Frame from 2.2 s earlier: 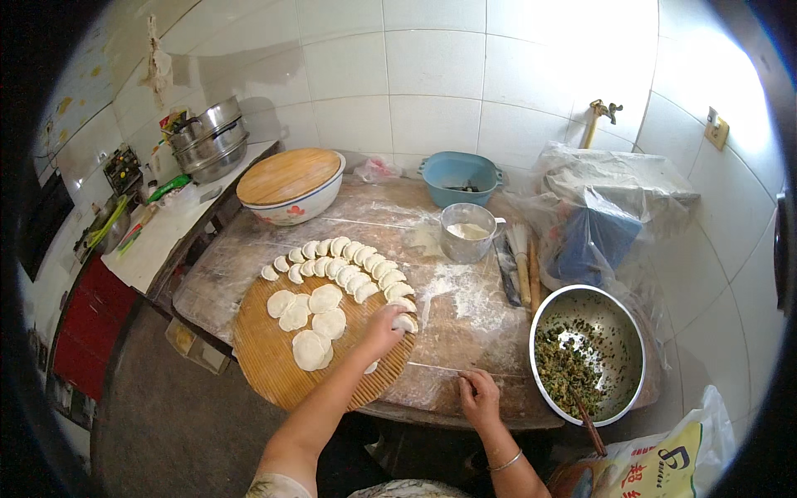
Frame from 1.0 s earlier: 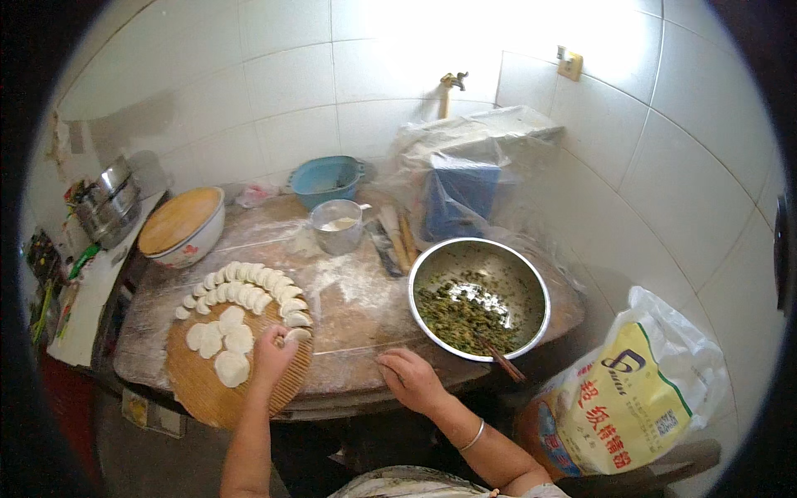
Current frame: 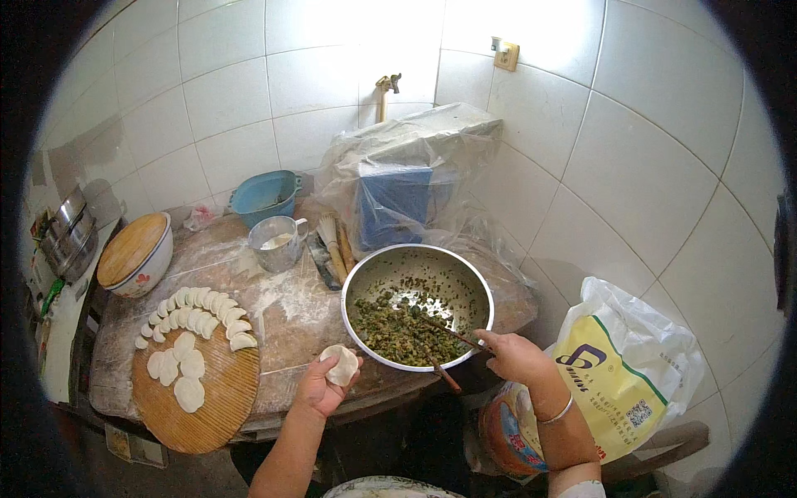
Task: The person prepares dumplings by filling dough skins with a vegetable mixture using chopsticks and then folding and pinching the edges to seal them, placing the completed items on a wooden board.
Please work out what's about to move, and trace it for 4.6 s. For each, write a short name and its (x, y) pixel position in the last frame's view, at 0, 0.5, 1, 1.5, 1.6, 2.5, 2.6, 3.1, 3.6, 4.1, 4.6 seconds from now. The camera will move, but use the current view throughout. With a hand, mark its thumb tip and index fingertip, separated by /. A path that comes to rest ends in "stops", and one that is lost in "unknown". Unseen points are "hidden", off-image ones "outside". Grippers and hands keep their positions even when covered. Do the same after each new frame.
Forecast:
round dumpling skin: (339, 365) (319, 371) (317, 369) (345, 369) (339, 365) (340, 334) (343, 334) (340, 332) (355, 327) (361, 326) (323, 325)
pair of brown wooden chopsticks: (458, 339) (441, 365) (463, 317) (446, 299) (442, 297) (464, 309) (466, 314) (469, 315) (462, 319) (418, 376) (448, 333)
left hand: (332, 354)/(339, 347) (319, 359)/(322, 356) (313, 359)/(321, 354) (333, 358)/(350, 355) (330, 356)/(345, 352) (330, 323)/(345, 318) (333, 324)/(346, 318) (331, 322)/(343, 317) (335, 314)/(360, 309) (326, 307)/(372, 305) (293, 317)/(324, 310)
right hand: (491, 362)/(481, 334) (456, 372)/(442, 344) (466, 307)/(458, 310) (451, 285)/(444, 291) (446, 284)/(440, 292) (493, 293)/(477, 302) (496, 297)/(480, 306) (503, 303)/(486, 309) (503, 310)/(482, 314) (434, 398)/(432, 386) (453, 321)/(444, 326)

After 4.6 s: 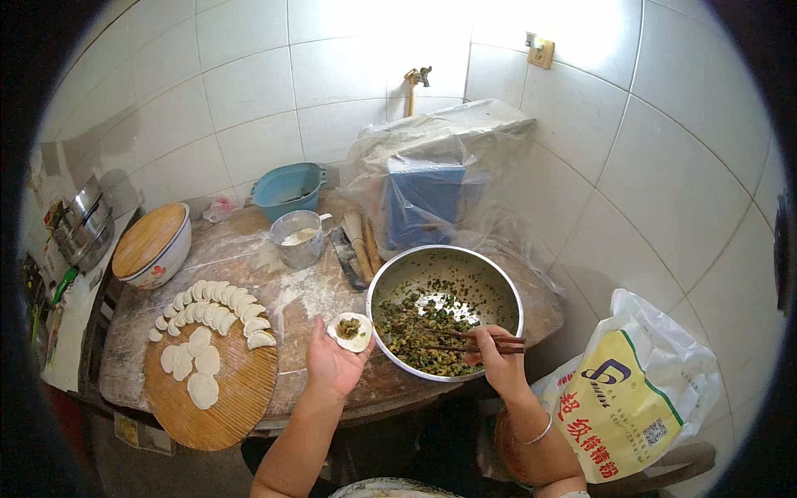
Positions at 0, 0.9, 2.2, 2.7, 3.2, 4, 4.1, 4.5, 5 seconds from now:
round dumpling skin: (350, 331) (387, 337) (361, 342) (358, 344) (376, 347) (383, 352) (379, 350) (377, 350) (380, 357)
pair of brown wooden chopsticks: (479, 344) (486, 347) (477, 347) (474, 340) (465, 365) (465, 364) (465, 365) (504, 347) (462, 364)
left hand: (317, 318)/(350, 311) (354, 319)/(389, 316) (324, 328)/(363, 323) (323, 330)/(360, 325) (337, 327)/(384, 325) (334, 329)/(392, 331) (331, 329)/(388, 330) (336, 331)/(383, 329) (338, 336)/(388, 335)
right hand: (485, 330)/(474, 334) (528, 335)/(509, 339) (490, 335)/(479, 338) (494, 327)/(479, 332) (504, 357)/(486, 361) (507, 349)/(487, 355) (513, 349)/(493, 355) (536, 343)/(520, 343) (513, 351)/(496, 356)

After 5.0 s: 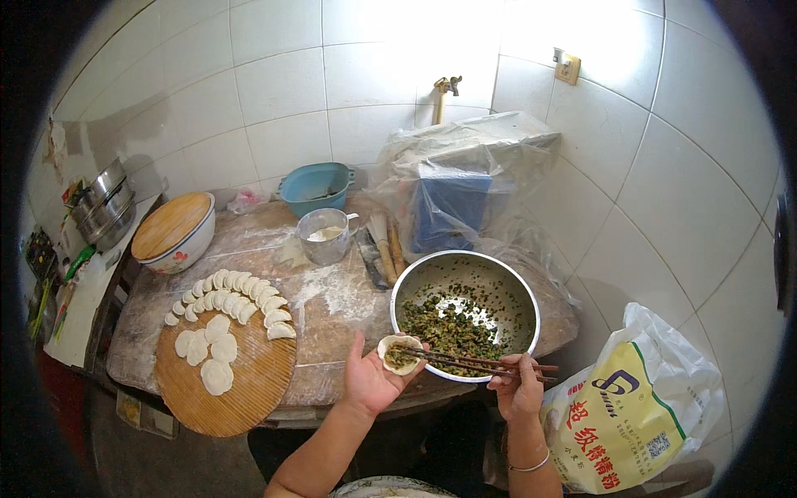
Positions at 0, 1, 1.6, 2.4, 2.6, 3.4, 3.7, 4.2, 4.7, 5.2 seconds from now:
round dumpling skin: (400, 354) (401, 353) (397, 354) (358, 377) (352, 394) (361, 402) (367, 403) (368, 403) (372, 406) (373, 407)
pair of brown wooden chopsticks: (478, 365) (477, 369) (502, 361) (476, 379) stops
left hand: (360, 331)/(409, 332) (356, 329)/(410, 334) (353, 330)/(403, 333) (330, 362)/(365, 362) (336, 395)/(356, 377) (358, 413)/(363, 385) (365, 414)/(368, 386) (367, 415)/(372, 387) (375, 414)/(378, 391) (378, 413)/(380, 395)
right hand: (528, 355)/(511, 360) (521, 358)/(502, 362) (540, 356)/(524, 358) (398, 415)/(409, 386) (366, 409)/(368, 379) (382, 410)/(381, 395) (393, 406)/(391, 399) (395, 405)/(395, 396) stops

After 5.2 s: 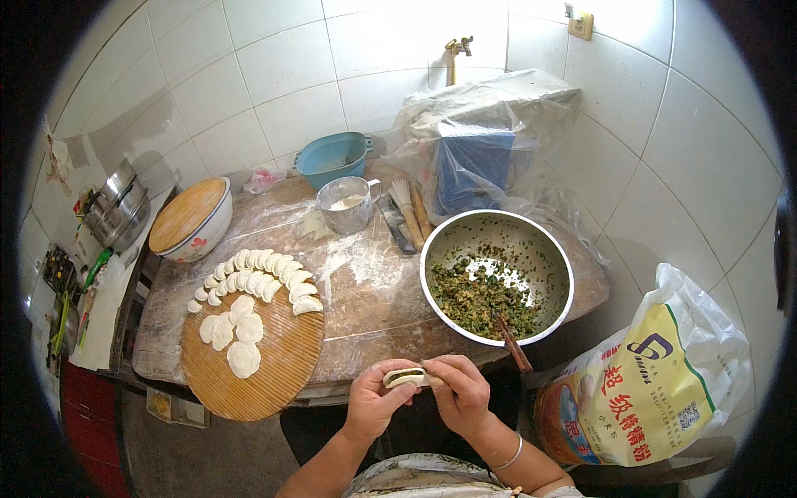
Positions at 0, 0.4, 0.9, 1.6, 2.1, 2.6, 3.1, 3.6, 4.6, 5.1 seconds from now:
left hand: (412, 385)/(412, 365) (415, 382)/(415, 364) (418, 385)/(416, 365) (418, 390)/(418, 365) (417, 390)/(416, 368) (417, 387)/(417, 367) (423, 391)/(422, 368) (430, 397)/(424, 366) (418, 393)/(411, 356) (419, 394)/(412, 355)

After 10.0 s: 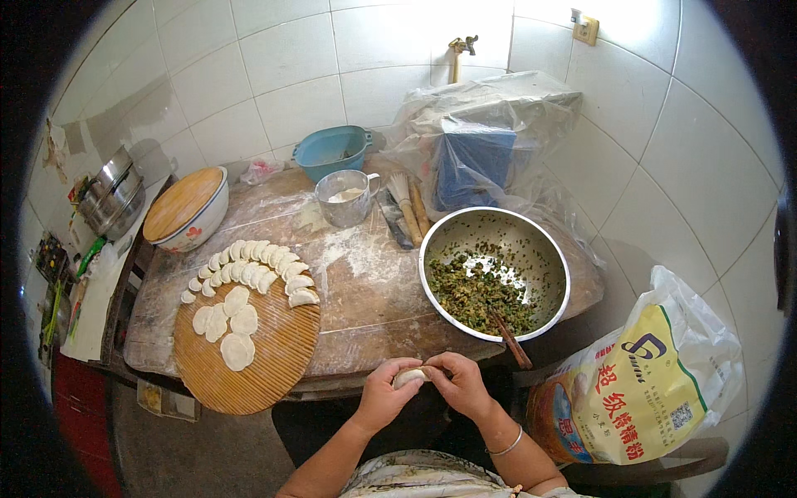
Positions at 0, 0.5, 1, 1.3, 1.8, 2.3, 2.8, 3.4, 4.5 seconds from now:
round dumpling skin: (410, 377) (411, 379) (406, 374) (406, 370) (318, 337) (281, 296) stops
left hand: (418, 382)/(416, 363) (421, 383)/(420, 367) (417, 375)/(417, 361) (416, 369)/(418, 358) (316, 329)/(315, 320) (282, 304)/(276, 287) (279, 300)/(277, 283) (268, 291)/(260, 294) (229, 305)/(228, 305)
right hand: (428, 368)/(428, 364) (427, 368)/(428, 365) (427, 367)/(426, 363) (420, 368)/(422, 363) (396, 324)/(397, 319) (400, 332)/(402, 329) stops

